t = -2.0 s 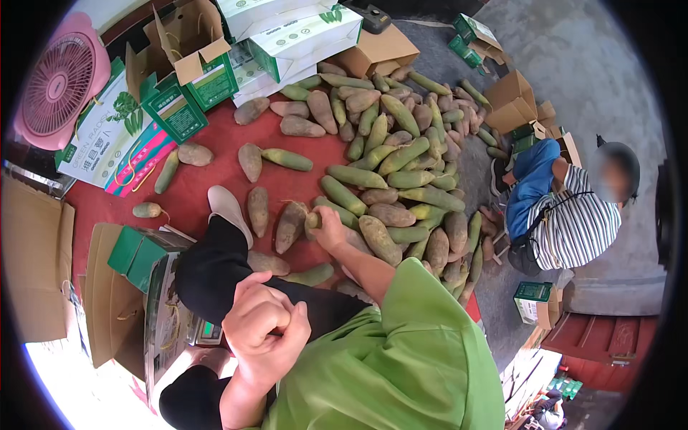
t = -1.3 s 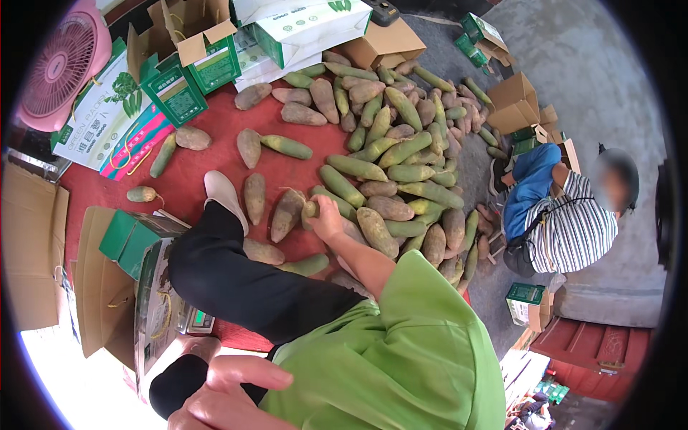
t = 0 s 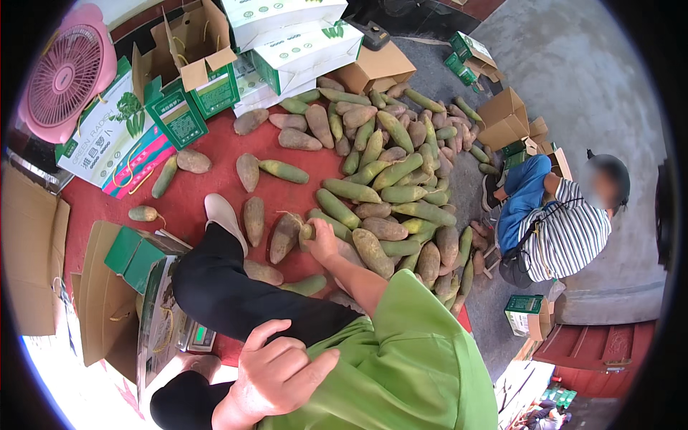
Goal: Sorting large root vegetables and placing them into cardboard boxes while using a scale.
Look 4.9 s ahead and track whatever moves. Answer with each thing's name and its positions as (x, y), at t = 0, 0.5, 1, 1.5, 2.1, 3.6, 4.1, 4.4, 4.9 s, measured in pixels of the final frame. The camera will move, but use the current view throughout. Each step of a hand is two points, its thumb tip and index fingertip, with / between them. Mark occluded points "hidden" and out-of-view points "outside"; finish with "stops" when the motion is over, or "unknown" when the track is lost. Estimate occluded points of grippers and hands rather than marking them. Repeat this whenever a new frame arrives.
large green radish: (307, 233) (319, 225) (243, 152) (174, 235) (131, 307) stops
green and white cardboard box: (129, 301) (129, 301) (134, 318) (122, 292) (131, 300) (132, 299) (130, 299) (131, 301) (136, 306)
left hand: (314, 367)/(332, 358) (166, 336)/(151, 321) (166, 360)/(156, 346) (163, 365)/(154, 351) (150, 356)/(146, 345) (145, 357)/(140, 346) (147, 359)/(141, 348) (151, 360)/(145, 348) (144, 367)/(133, 357)
right hand: (307, 241)/(309, 223) (318, 232)/(324, 214) (241, 177)/(249, 120) (98, 338)/(93, 327) (218, 235)/(234, 236) (300, 256)/(296, 243) (301, 276)/(297, 271) (311, 285)/(307, 281) (319, 271)/(319, 272)

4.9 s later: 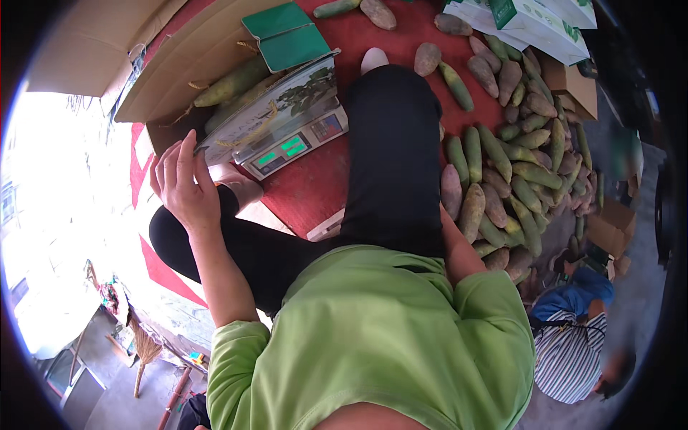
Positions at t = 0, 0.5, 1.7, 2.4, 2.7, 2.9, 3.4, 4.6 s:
green and white cardboard box: (237, 97) (237, 97) (237, 97) (237, 97) (237, 97) (237, 97) (228, 84) (221, 85)
left hand: (196, 151)/(194, 132) (190, 148)/(186, 131) (112, 162)/(109, 150) (131, 178)/(135, 184) (136, 174)/(143, 175) (115, 176)/(114, 171) (201, 154)/(199, 142) (200, 134)/(194, 130)
right hand: (408, 188)/(406, 188) (410, 188)/(411, 187) outside (310, 15)/(315, 13) (301, 10)/(308, 7) outside outside/(246, 2) (223, 12)/(226, 14)

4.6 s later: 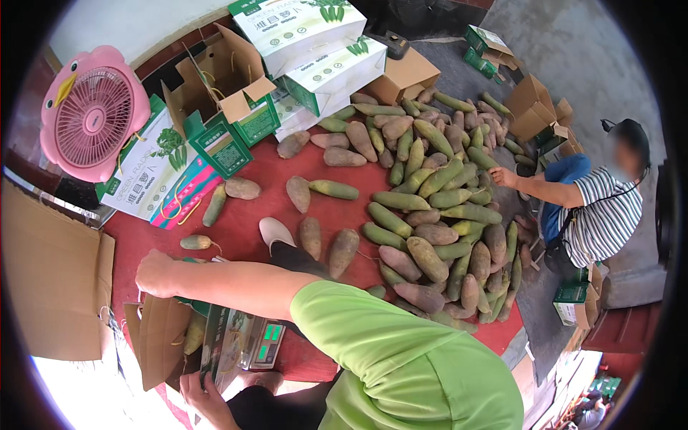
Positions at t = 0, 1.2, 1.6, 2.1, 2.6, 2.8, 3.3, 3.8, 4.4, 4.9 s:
green and white cardboard box: (191, 335) (190, 336) (196, 328) (196, 331) (184, 393) outside outside outside hidden hidden
left hand: (207, 377)/(201, 377) (206, 381)/(200, 383) (214, 372)/(209, 369) (204, 377)/(199, 372) outside outside outside outside outside (263, 345)/(261, 330)
right hand: (151, 287)/(154, 287) (150, 291)/(154, 291) (159, 279)/(162, 279) (157, 284)/(157, 284) (117, 387)/(109, 378) (127, 422)/(126, 418) outside outside (187, 248)/(190, 247) (264, 114)/(266, 124)

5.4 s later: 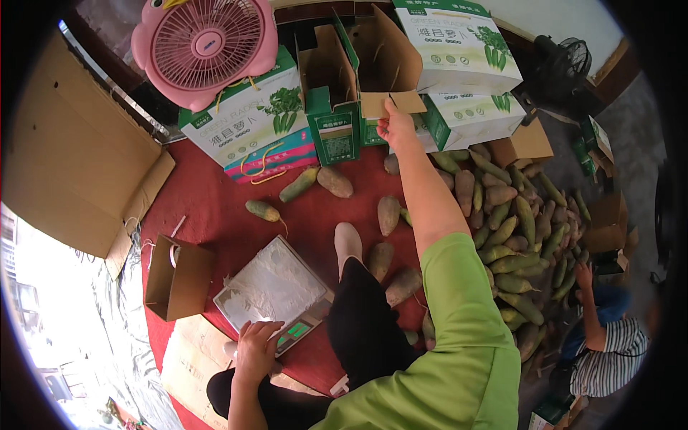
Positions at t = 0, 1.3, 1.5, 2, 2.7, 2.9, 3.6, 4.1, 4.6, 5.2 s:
green and white cardboard box: (385, 77) (490, 246) (492, 248) (503, 283) (492, 299) (454, 409) (253, 343) (237, 310) stops
pinkish purple radish: (444, 323) (444, 323) (444, 323) (444, 323) (444, 323) (444, 323) (444, 323) (444, 323) (442, 319) (437, 312)
left hand: (278, 337)/(280, 327) (309, 303)/(318, 283) (357, 285)/(373, 257) (433, 252)/(458, 237) (393, 269)/(399, 262) (327, 294)/(328, 291) (223, 363)/(223, 357) (222, 362)/(222, 349) (221, 361)/(218, 355) (226, 368)/(226, 362)
right hand: (387, 97)/(385, 108) (491, 279)/(481, 274) (489, 288)/(481, 281) (480, 324)/(480, 311) (494, 312)/(490, 293) (485, 279)/(479, 252) (308, 276)/(307, 263) (431, 324)/(433, 324) (442, 317)/(443, 317) (436, 312)/(442, 302)

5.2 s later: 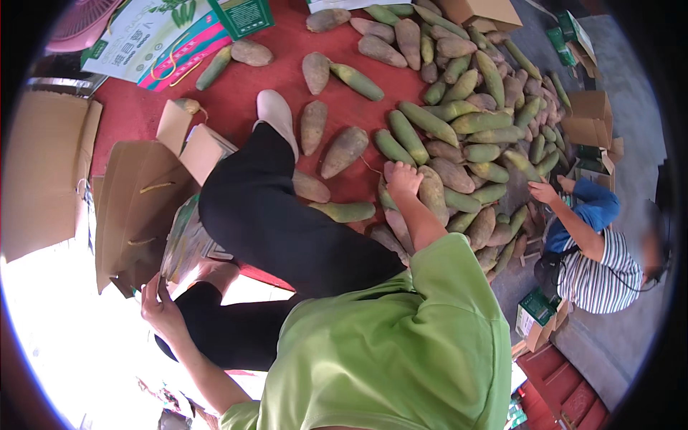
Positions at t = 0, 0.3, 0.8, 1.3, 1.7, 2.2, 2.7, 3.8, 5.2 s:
green and white cardboard box: (156, 210) (162, 201) (162, 203) (159, 217) (156, 215) (160, 235) (161, 233) (171, 220) (163, 220)
pinkish purple radish: (393, 177) (406, 184) (343, 91) (79, 225) (133, 237) (162, 209) (189, 187) stops
brown radish: (313, 127) (313, 127) (313, 127) (313, 127) (313, 127) (313, 127) hidden (330, 114) hidden
left hand: (158, 282)/(156, 275) (165, 284)/(161, 269) (159, 276)/(157, 268) (160, 269)/(159, 263) (167, 278)/(166, 270) (175, 291)/(172, 278) (173, 290)/(167, 275) (171, 292)/(166, 277) (178, 281)/(175, 274)
right hand: (394, 180)/(400, 167) (400, 190)/(411, 171) (336, 105)/(364, 59) (111, 243)/(79, 198) (157, 240)/(135, 224) (199, 212)/(193, 210) (122, 234)/(121, 219) (316, 120)/(340, 112) (176, 257)/(170, 243)

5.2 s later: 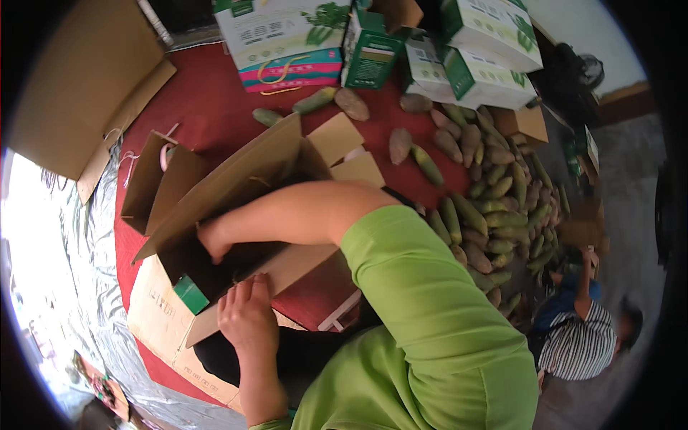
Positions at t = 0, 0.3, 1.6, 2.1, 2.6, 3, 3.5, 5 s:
left hand: (261, 289)/(259, 280) (244, 285)/(243, 266) unknown
right hand: (221, 265)/(215, 248) (299, 155)/(284, 127) (428, 280)/(428, 275) (423, 277)/(428, 279) (420, 279)/(425, 277) (413, 280)/(415, 273) (418, 278)/(424, 271) (410, 266)/(418, 257)

